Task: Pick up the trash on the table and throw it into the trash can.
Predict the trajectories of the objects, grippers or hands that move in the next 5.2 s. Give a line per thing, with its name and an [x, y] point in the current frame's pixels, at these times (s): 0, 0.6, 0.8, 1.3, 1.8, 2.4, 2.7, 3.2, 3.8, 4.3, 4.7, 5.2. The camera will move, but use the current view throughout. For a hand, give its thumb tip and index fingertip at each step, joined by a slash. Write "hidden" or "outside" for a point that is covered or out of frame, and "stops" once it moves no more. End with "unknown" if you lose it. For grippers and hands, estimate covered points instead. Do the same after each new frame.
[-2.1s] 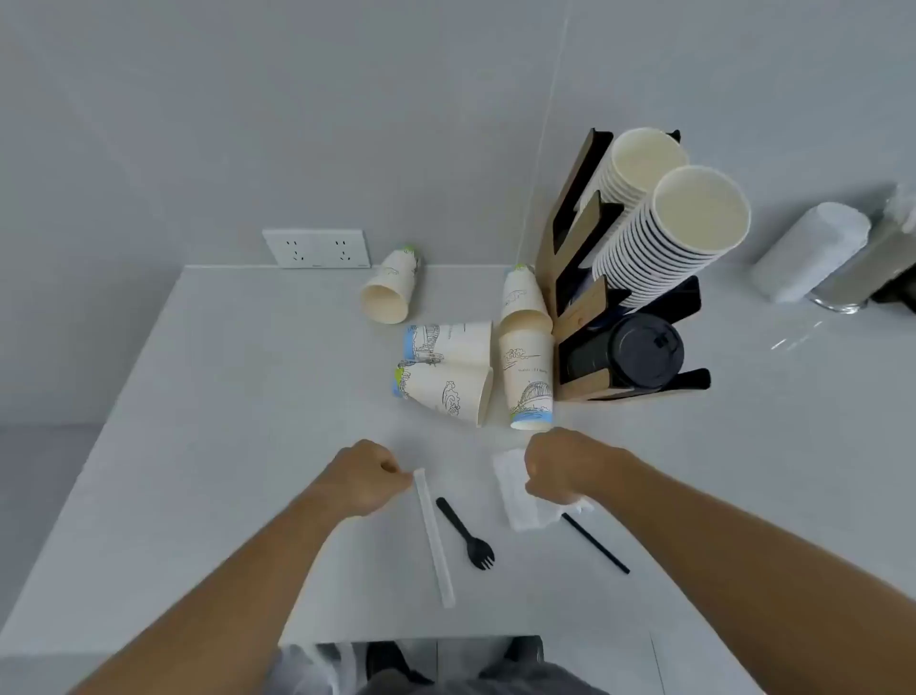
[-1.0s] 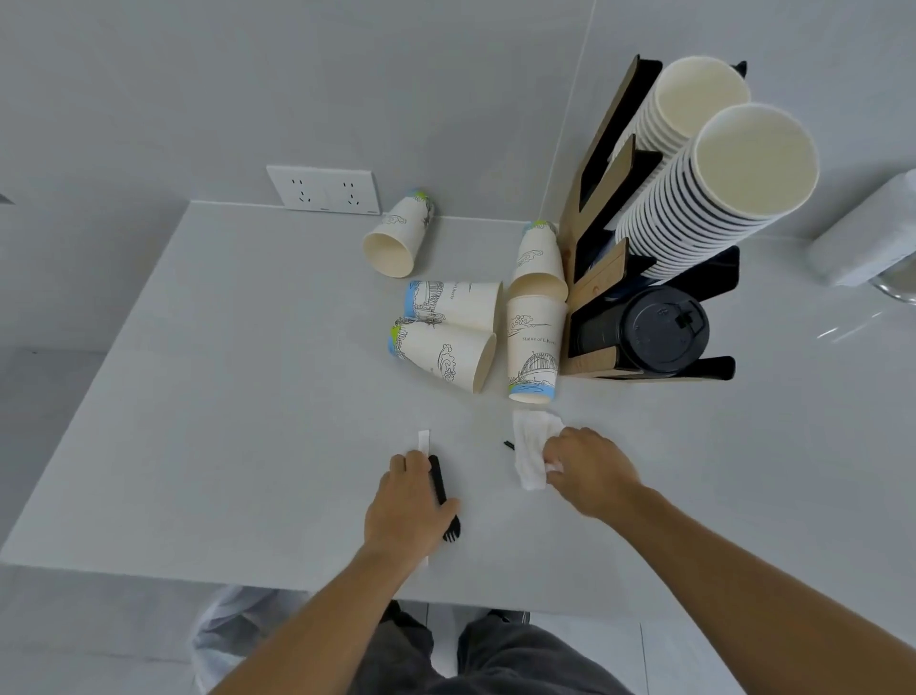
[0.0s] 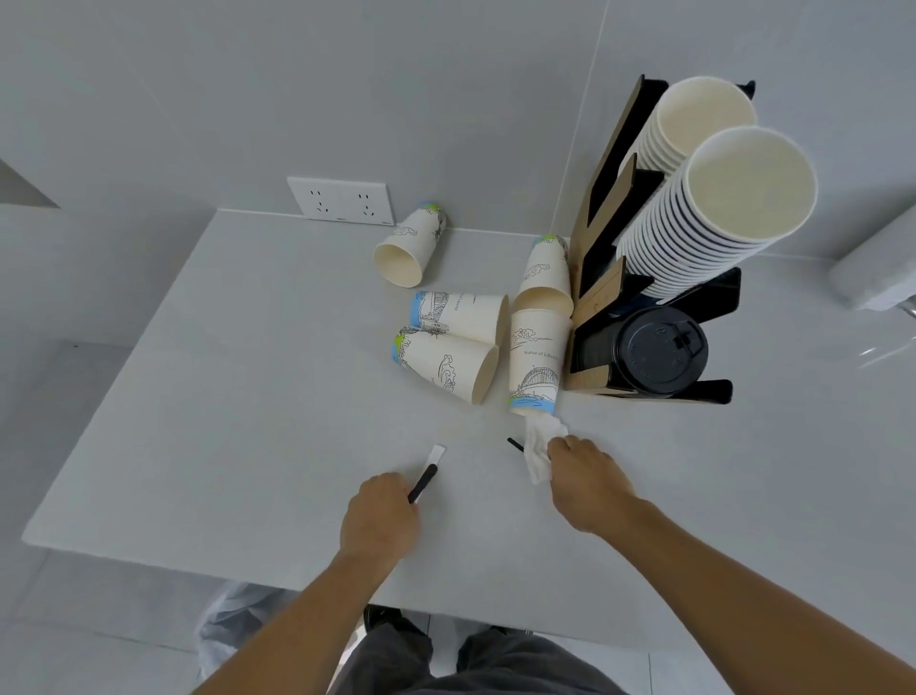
black spork and white straw wrapper: [418, 489] [416, 491] [413, 492] [310, 526] [110, 646] outside outside outside [285, 670] [300, 648] [288, 640] [288, 640]
white tissue and black straw: [541, 449] [547, 453] [546, 460] [475, 466] [290, 518] [176, 591] [241, 607] [305, 617] [333, 614] [331, 614] [311, 612] [311, 612]
left hand: [402, 501]/[403, 513] [400, 504]/[402, 514] [398, 509]/[403, 518] [303, 544]/[308, 557] [72, 689]/[68, 689] outside outside outside [257, 686]/[249, 688] [270, 666]/[271, 672] [248, 672]/[250, 677] outside
right hand: [565, 475]/[556, 462] [564, 474]/[578, 485] [562, 483]/[581, 491] [471, 493]/[483, 495] [243, 566]/[242, 566] [94, 646]/[74, 660] [167, 644]/[183, 635] [248, 638]/[254, 636] [285, 632]/[279, 632] [291, 635]/[295, 632] [285, 630]/[285, 628] [249, 638]/[250, 645]

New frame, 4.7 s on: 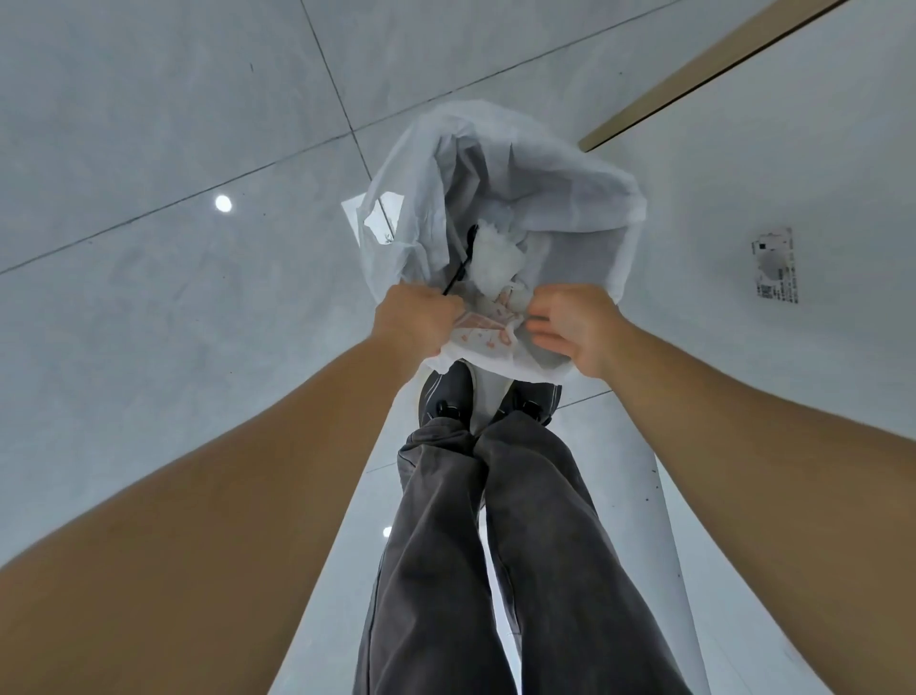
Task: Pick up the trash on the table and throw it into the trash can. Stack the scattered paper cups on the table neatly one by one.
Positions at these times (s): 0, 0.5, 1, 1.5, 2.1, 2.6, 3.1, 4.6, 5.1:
left hand: [457, 299]/[458, 312] [432, 331]/[440, 338] [365, 408]/[418, 390] unknown
right hand: [532, 309]/[528, 302] [565, 316]/[554, 326] outside/[901, 437] unknown

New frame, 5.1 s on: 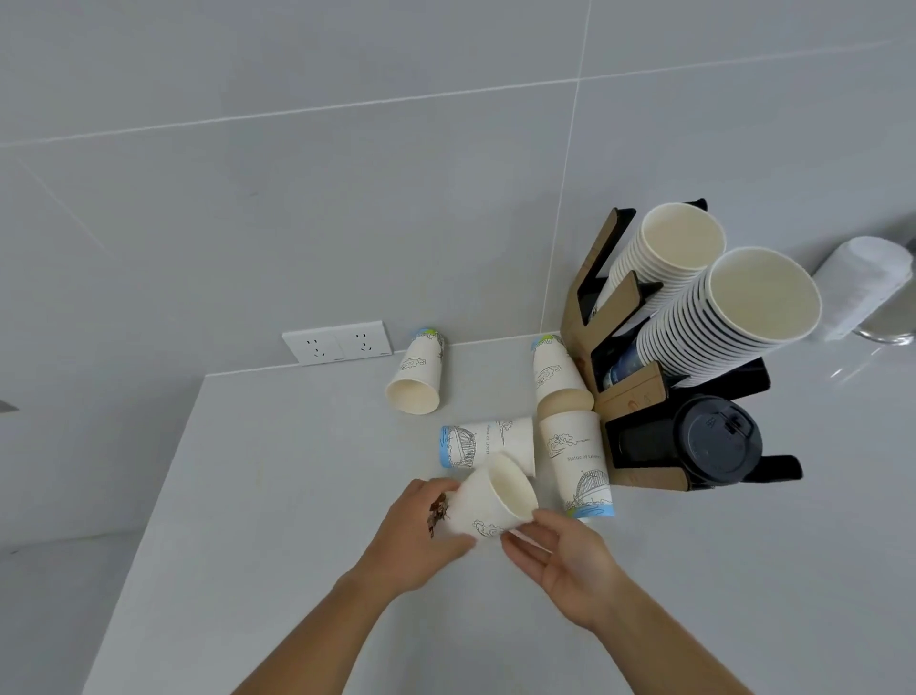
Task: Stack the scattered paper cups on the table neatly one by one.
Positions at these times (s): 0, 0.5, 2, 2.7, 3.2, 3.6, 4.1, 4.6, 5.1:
printed white paper cup: [487, 500] [491, 536] [486, 574] stops
printed white paper cup: [488, 441] [488, 441] [485, 476] [500, 464] [492, 462] [473, 426] [471, 387] [464, 427] [483, 515]
left hand: [474, 541]/[462, 485] [441, 533]/[467, 531] [430, 497]/[429, 470] [465, 473]/[477, 430] [464, 481]/[469, 431] [460, 471]/[449, 409] [445, 415]/[444, 377] [376, 406]/[414, 408] [419, 516]/[436, 503]
right hand: [526, 516]/[514, 513] [526, 533]/[515, 529] [514, 492]/[510, 453] [517, 476]/[505, 428] [498, 459]/[500, 417] [518, 407]/[509, 395] [522, 363]/[499, 356] [518, 398]/[485, 386] [531, 498]/[504, 486]

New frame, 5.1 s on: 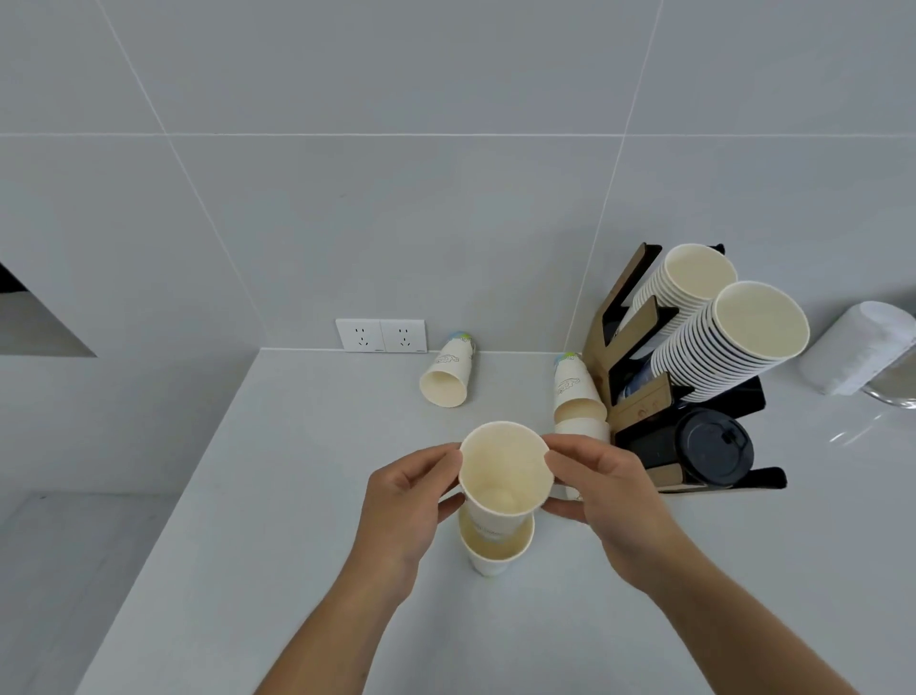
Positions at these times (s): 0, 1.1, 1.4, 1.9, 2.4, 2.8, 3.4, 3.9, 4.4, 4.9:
printed white paper cup: [502, 480] [502, 528] stops
printed white paper cup: [449, 373] [449, 373] [449, 373] [449, 373] [445, 358] [446, 358] [448, 340] [454, 331] [500, 342] [515, 455]
left hand: [456, 456]/[472, 448] [464, 506]/[478, 501] [451, 491]/[465, 492] [405, 416]/[413, 419] [414, 381]/[413, 380] [427, 373]/[437, 371] [421, 350]/[435, 340] [410, 332]/[426, 318] [435, 327]/[454, 347] [459, 421]/[471, 453]
right hand: [549, 459]/[528, 444] [532, 507]/[515, 499] [535, 473]/[525, 459] [496, 406]/[489, 396] [462, 375]/[467, 371] [460, 372]/[457, 366] [476, 349]/[462, 340] [495, 324]/[477, 307] [558, 318]/[538, 321] [573, 422]/[549, 422]

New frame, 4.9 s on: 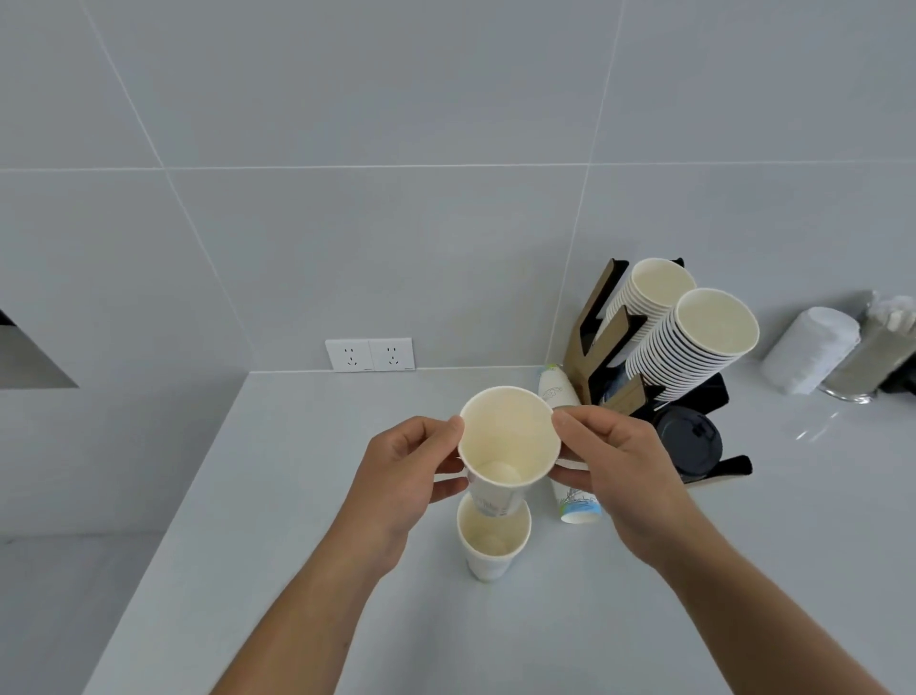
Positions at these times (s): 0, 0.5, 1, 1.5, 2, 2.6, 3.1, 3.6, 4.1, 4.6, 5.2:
printed white paper cup: [507, 449] [497, 499] [489, 531] [496, 527] [497, 541] stops
printed white paper cup: [575, 499] [575, 499] [575, 499] [575, 499] [575, 499] [566, 471] [547, 481] [532, 456] [534, 397] [520, 399] [500, 482]
left hand: [454, 420]/[466, 449] [456, 484]/[461, 495] [457, 519]/[459, 504] [463, 519]/[478, 509] [466, 480]/[468, 483] [523, 440]/[524, 444] [527, 442]/[535, 454] [501, 405]/[512, 418] [498, 357]/[507, 361] [473, 362]/[484, 354] [455, 466]/[468, 448]
right hand: [557, 416]/[536, 417] [536, 480]/[523, 470] [522, 516]/[521, 514] [530, 517]/[515, 508] [558, 483]/[550, 470] [567, 461]/[578, 445] [554, 456]/[560, 443] [543, 424]/[544, 412] [567, 365]/[553, 348] [569, 358]/[546, 336] [545, 464]/[525, 445]

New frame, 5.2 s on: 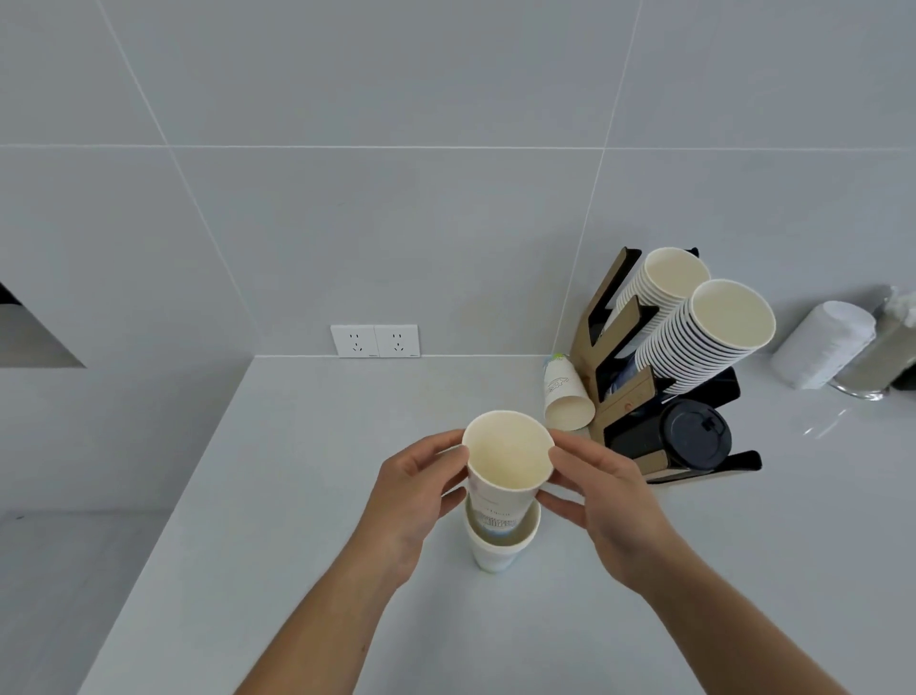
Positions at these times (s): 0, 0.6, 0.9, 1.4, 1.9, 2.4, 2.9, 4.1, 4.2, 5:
printed white paper cup: [505, 471] [505, 505] [500, 508] [500, 516] stops
printed white paper cup: [567, 394] [567, 394] [567, 394] [567, 394] [567, 394] [559, 388] [561, 395] [529, 378] [527, 372] [506, 321]
left hand: [461, 455]/[475, 437] [469, 489]/[485, 470] [469, 494]/[488, 475] [465, 508]/[481, 490] [460, 444]/[470, 441] [504, 412]/[500, 406] [540, 407]/[546, 400] [505, 372]/[516, 363] [501, 366]/[510, 358] [460, 305]/[478, 292]
right hand: [553, 455]/[533, 435] [542, 496]/[527, 490] [535, 499]/[520, 486] [536, 505]/[516, 489] [543, 429]/[539, 418] [554, 377]/[560, 373] [561, 383]/[569, 375] [540, 350]/[539, 351] [541, 341]/[536, 346] [556, 295]/[539, 282]

